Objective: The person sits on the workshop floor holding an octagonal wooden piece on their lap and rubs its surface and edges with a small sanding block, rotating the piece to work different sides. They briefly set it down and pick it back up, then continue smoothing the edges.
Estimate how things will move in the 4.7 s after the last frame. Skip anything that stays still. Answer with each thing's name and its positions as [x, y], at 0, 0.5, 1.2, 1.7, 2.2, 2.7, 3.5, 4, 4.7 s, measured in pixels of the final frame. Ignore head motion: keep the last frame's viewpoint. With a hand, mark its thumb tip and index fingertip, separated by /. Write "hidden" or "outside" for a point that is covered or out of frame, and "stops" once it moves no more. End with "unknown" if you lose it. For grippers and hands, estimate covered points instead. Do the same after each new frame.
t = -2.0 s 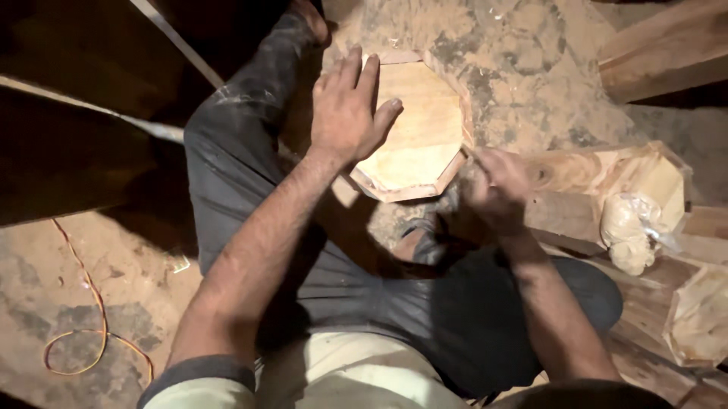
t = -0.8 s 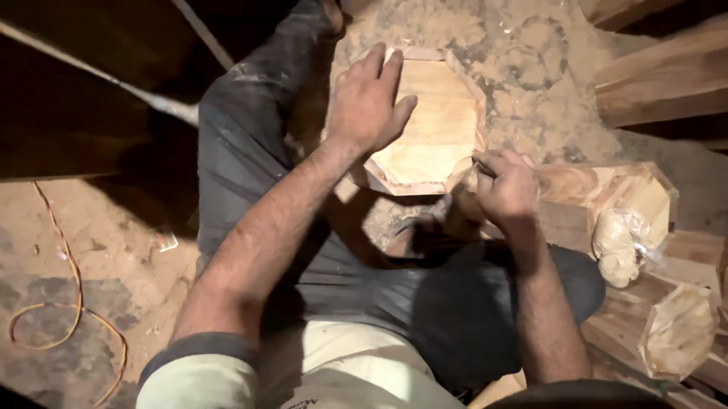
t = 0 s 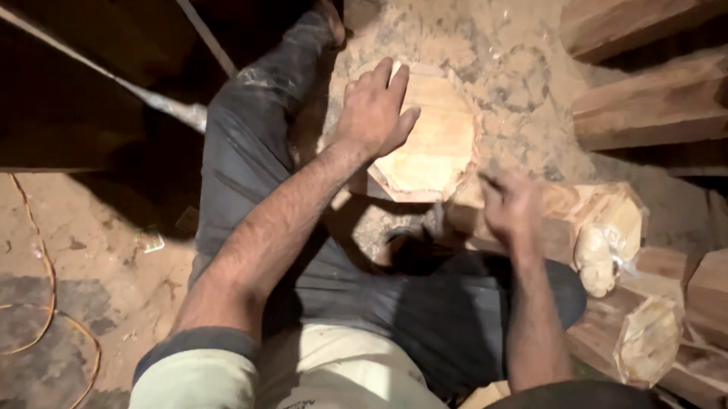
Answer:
octagonal wooden column with pale end cap: [414, 132] [412, 132] [416, 134] [414, 137] [408, 143] [406, 146] [413, 140] stops
small dark flat scraper: [489, 181] [491, 185] [461, 186] [457, 191] [453, 185] [463, 182] [437, 208] [470, 175] [468, 164]
left hand: [415, 113]/[402, 66] [417, 114]/[404, 66] [414, 117]/[402, 68] [411, 119]/[399, 71] [399, 121]/[388, 73] [396, 122]/[387, 75] [406, 120]/[396, 72] [406, 116]/[395, 69] [412, 121]/[401, 74]
right hand: [483, 182]/[476, 172] [483, 190]/[479, 180] [456, 218]/[454, 192] [459, 220]/[454, 201] [459, 206]/[451, 184] [467, 194]/[465, 172] [447, 211]/[437, 202] [469, 185]/[466, 170] [472, 169]/[467, 161]

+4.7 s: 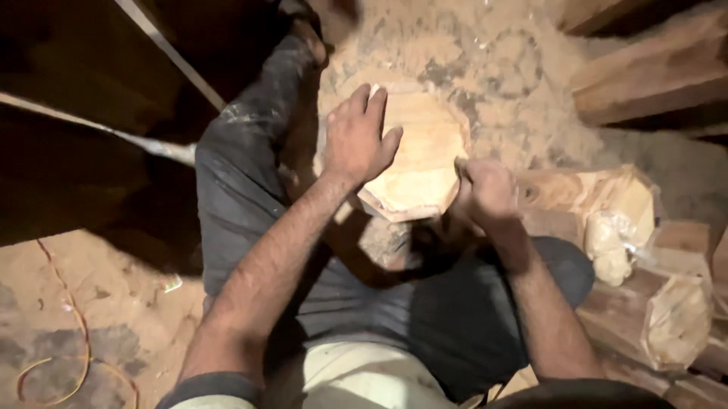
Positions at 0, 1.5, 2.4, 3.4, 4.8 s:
octagonal wooden column with pale end cap: [404, 151] [397, 127] [402, 156] [398, 159] [402, 162]
small dark flat scraper: [461, 167] [462, 80] [453, 112] [429, 111] [471, 106]
left hand: [398, 132]/[380, 88] [382, 32]/[377, 75] [355, 171]/[336, 137] [367, 176]/[344, 140] [372, 178]/[351, 141]
right hand: [466, 171]/[460, 164] [470, 63]/[463, 56] [457, 115]/[451, 107] [434, 117]/[422, 110] [469, 106]/[470, 98]

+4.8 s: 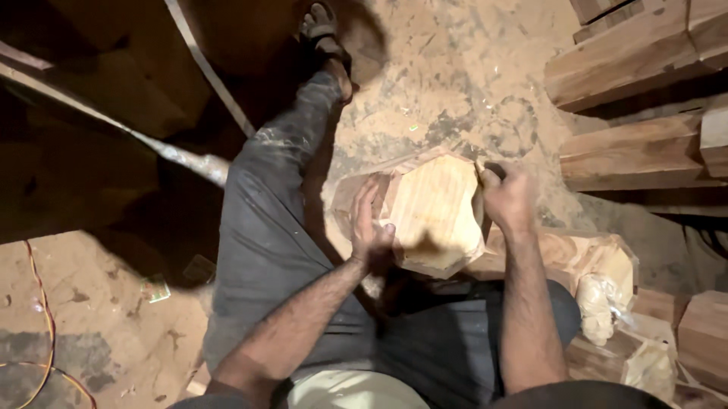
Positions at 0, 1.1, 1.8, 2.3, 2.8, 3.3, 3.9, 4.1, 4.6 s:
small dark flat scraper: [491, 170] [511, 249] [476, 251] [473, 242] [457, 256] [488, 227] [494, 239] [486, 202] [426, 180]
left hand: [394, 222]/[376, 184] [384, 221]/[372, 185] [372, 221]/[362, 187] [367, 213]/[360, 185] [369, 212]/[364, 182] [373, 215]/[363, 184] [383, 216]/[370, 181] [385, 214]/[371, 181] [364, 184]/[366, 176]
right hand: [490, 170]/[490, 163] [511, 252]/[510, 244] [478, 258]/[480, 247] [463, 260]/[466, 253] [460, 268]/[462, 254] [482, 229]/[482, 215] [486, 240]/[485, 230] [478, 204]/[477, 194] [427, 181]/[421, 170]

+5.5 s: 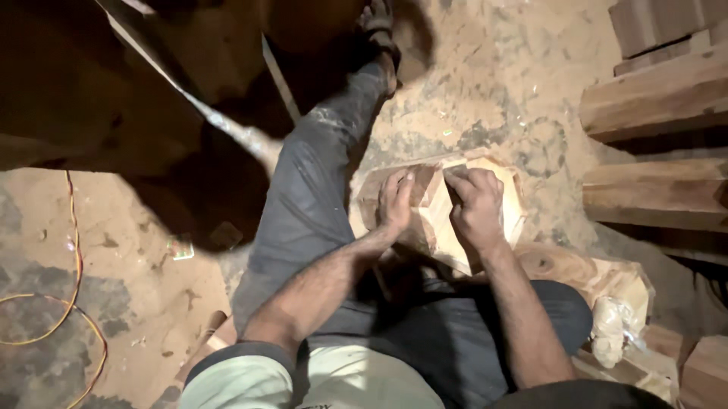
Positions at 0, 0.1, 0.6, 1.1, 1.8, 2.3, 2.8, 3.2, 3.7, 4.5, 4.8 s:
small dark flat scraper: [456, 175] [458, 179] [454, 176] [473, 169] [492, 179] [460, 181] [439, 188] [469, 206] [457, 199] [473, 175] [444, 201]
right hand: [453, 184]/[447, 172] [450, 187]/[445, 178] [461, 193]/[449, 172] [476, 171]/[465, 162] [485, 181]/[488, 173] [458, 182]/[458, 173] [441, 199]/[441, 180] [470, 213]/[466, 204] [454, 201]/[451, 191] [470, 175]/[468, 164] [449, 206]/[437, 196]

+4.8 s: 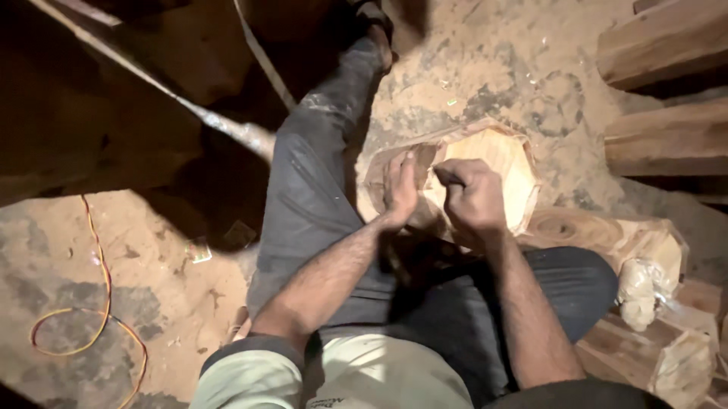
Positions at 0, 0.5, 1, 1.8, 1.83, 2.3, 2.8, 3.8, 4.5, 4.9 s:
octagonal wooden column with pale end cap: [455, 185] [454, 181] [458, 182] [453, 183] [452, 183] [457, 184] [457, 181] [460, 176] [478, 188] [482, 190]
small dark flat scraper: [446, 175] [471, 180] [443, 208] [465, 169] [475, 162] [450, 184] [450, 173] [516, 217] [476, 252] [454, 263]
left hand: [409, 155]/[408, 151] [409, 151]/[410, 148] [410, 156]/[412, 151] [411, 156]/[410, 153] [410, 157]/[410, 153] [408, 158]/[408, 154] [407, 154]/[410, 149] [409, 148]/[413, 128] [449, 138]/[440, 123] [454, 141]/[444, 125]
right hand: [453, 179]/[439, 170] [462, 181]/[459, 171] [455, 207]/[445, 196] [464, 169]/[461, 159] [466, 164]/[463, 155] [454, 186]/[448, 178] [447, 177]/[442, 169] [520, 215]/[518, 203] [474, 255]/[472, 242] [465, 274]/[454, 249]

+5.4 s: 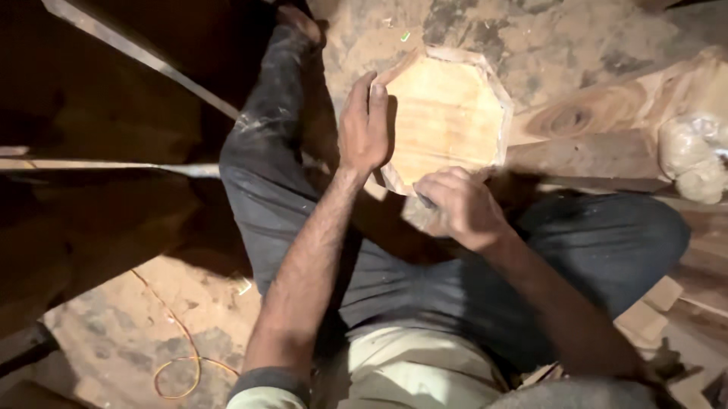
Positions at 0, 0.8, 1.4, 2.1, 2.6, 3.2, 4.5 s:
small dark flat scraper: [425, 199] [508, 176] [487, 187] [503, 173] [494, 185] [478, 197] [490, 189]
right hand: [433, 216]/[424, 190] [504, 179]/[510, 176] [502, 199]/[488, 183] [518, 179]/[492, 161] [507, 187]/[485, 170] [493, 203]/[472, 182] [505, 192]/[481, 177]

